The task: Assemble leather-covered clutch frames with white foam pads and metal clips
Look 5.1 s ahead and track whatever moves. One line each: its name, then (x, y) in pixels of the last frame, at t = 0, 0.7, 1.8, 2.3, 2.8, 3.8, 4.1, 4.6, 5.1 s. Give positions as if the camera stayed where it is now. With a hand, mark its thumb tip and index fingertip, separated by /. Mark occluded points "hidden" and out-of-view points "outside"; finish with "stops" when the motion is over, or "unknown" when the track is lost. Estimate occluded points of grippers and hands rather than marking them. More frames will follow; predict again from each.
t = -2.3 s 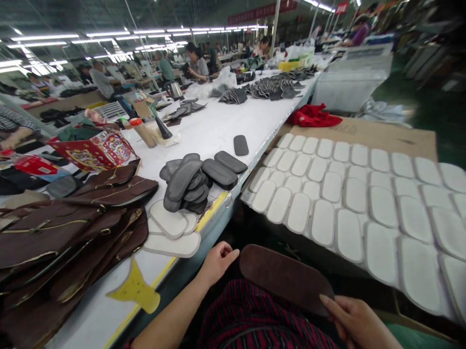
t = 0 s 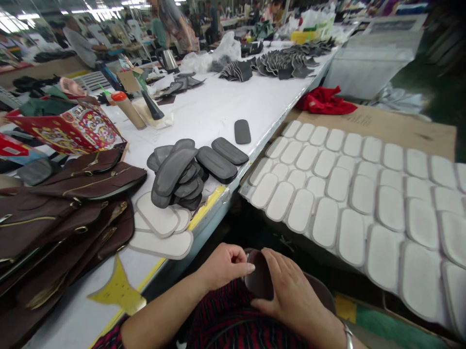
brown leather pouch with oval base: (268, 278) (259, 275) (257, 276) (258, 281) (281, 285) (307, 295) (293, 290) (290, 287) (291, 295)
left hand: (253, 268)/(243, 272) (243, 263)/(237, 268) (241, 275)/(234, 259) (247, 265)/(250, 258) (245, 289)/(249, 251) (311, 335)/(311, 286) (316, 337)/(324, 308) (321, 342)/(328, 327) (274, 305)/(269, 270)
right hand: (260, 299)/(261, 254) (255, 293)/(258, 253) (256, 301)/(255, 256) (255, 299)/(255, 254) (313, 292)/(314, 259) (340, 314)/(352, 337) (342, 308)/(351, 333) (339, 313)/(352, 338) (309, 317)/(318, 279)

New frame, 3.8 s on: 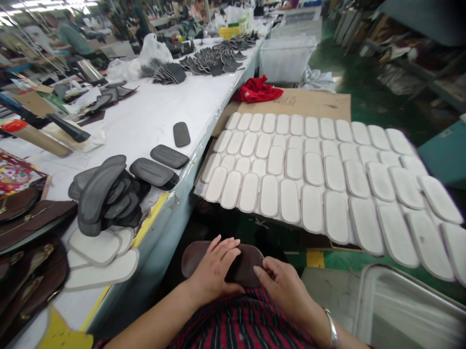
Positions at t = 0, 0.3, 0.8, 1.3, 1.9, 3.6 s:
brown leather pouch with oval base: (237, 265) (226, 265) (223, 264) (220, 270) (197, 266) (218, 281)
left hand: (243, 295)/(242, 255) (244, 295)/(250, 269) (243, 297)/(251, 283) (207, 285)/(197, 257) (190, 278)/(186, 252) (171, 274)/(184, 254)
right hand: (257, 269)/(267, 283) (262, 264)/(270, 280) (261, 268)/(271, 283) (239, 282)/(239, 248) (197, 291)/(191, 247) (243, 288)/(242, 252)

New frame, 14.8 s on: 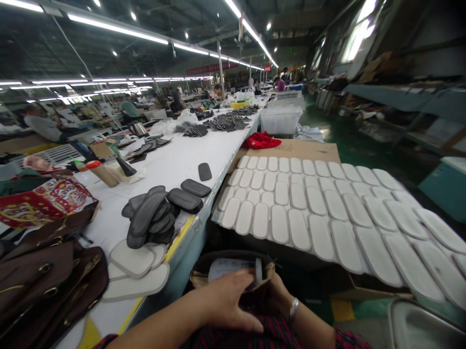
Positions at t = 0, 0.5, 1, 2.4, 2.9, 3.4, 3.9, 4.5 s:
open-bottomed brown leather zipper pouch: (232, 271) (234, 294) (238, 291) (244, 294) (243, 299) (242, 297) stops
left hand: (258, 329)/(263, 283) (207, 271)/(207, 270) (211, 261)/(215, 267) (222, 256)/(218, 263) (208, 275)/(205, 282) (210, 263)/(209, 280) (215, 275)/(206, 284) (207, 269)/(205, 283)

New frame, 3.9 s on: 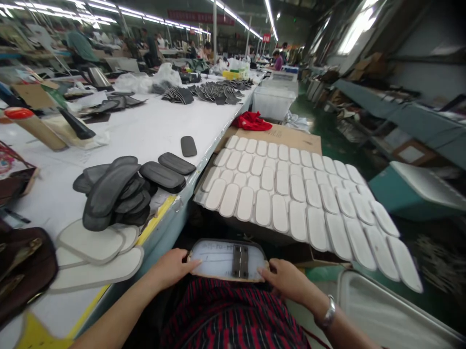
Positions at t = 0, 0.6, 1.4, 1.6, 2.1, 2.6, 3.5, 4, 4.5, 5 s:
left hand: (199, 261)/(187, 270) (189, 254)/(186, 268) (189, 260)/(184, 272) (185, 261)/(186, 269) (201, 244)/(198, 251) (195, 258)/(188, 264) (194, 258)/(186, 264) (195, 249)/(183, 258) (195, 248)/(184, 264) (192, 253)/(187, 265)
right hand: (261, 270)/(266, 279) (264, 257)/(265, 273) (262, 263)/(264, 272) (267, 256)/(264, 262) (259, 255)/(258, 253) (260, 259)/(268, 270) (270, 271)/(266, 276) (274, 275)/(266, 278) (268, 253)/(270, 281) (266, 263)/(268, 274)

